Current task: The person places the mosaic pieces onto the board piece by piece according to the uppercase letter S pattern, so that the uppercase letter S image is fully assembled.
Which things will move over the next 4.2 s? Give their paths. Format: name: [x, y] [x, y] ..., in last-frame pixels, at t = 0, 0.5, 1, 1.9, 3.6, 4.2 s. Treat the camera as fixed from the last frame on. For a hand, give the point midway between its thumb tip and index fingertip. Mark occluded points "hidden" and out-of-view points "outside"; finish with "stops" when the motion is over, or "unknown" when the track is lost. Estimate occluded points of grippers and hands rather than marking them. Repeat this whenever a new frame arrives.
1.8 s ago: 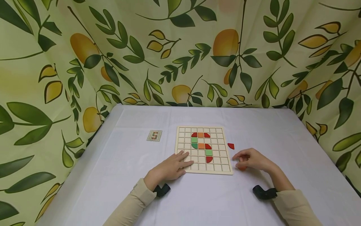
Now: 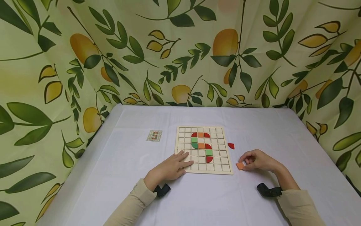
orange square tile: [240, 166] [237, 165] [232, 163] [224, 160] [207, 158] [203, 159]
right hand: [244, 168] [241, 167] [236, 166] [227, 162] [210, 161] [206, 161]

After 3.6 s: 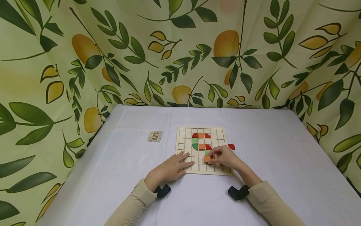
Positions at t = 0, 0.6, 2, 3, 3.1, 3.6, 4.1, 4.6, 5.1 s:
right hand: [210, 162] [206, 161] [206, 162] [218, 156] [219, 155] [226, 151] [232, 149] [235, 148] [237, 149]

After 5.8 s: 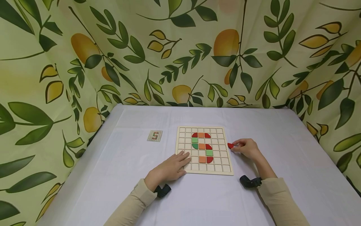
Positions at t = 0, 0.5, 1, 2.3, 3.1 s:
red quarter-circle tile: [231, 146] [228, 145] [223, 147] [208, 153] [201, 157]
right hand: [236, 148] [233, 148] [227, 149] [213, 155] [206, 158]

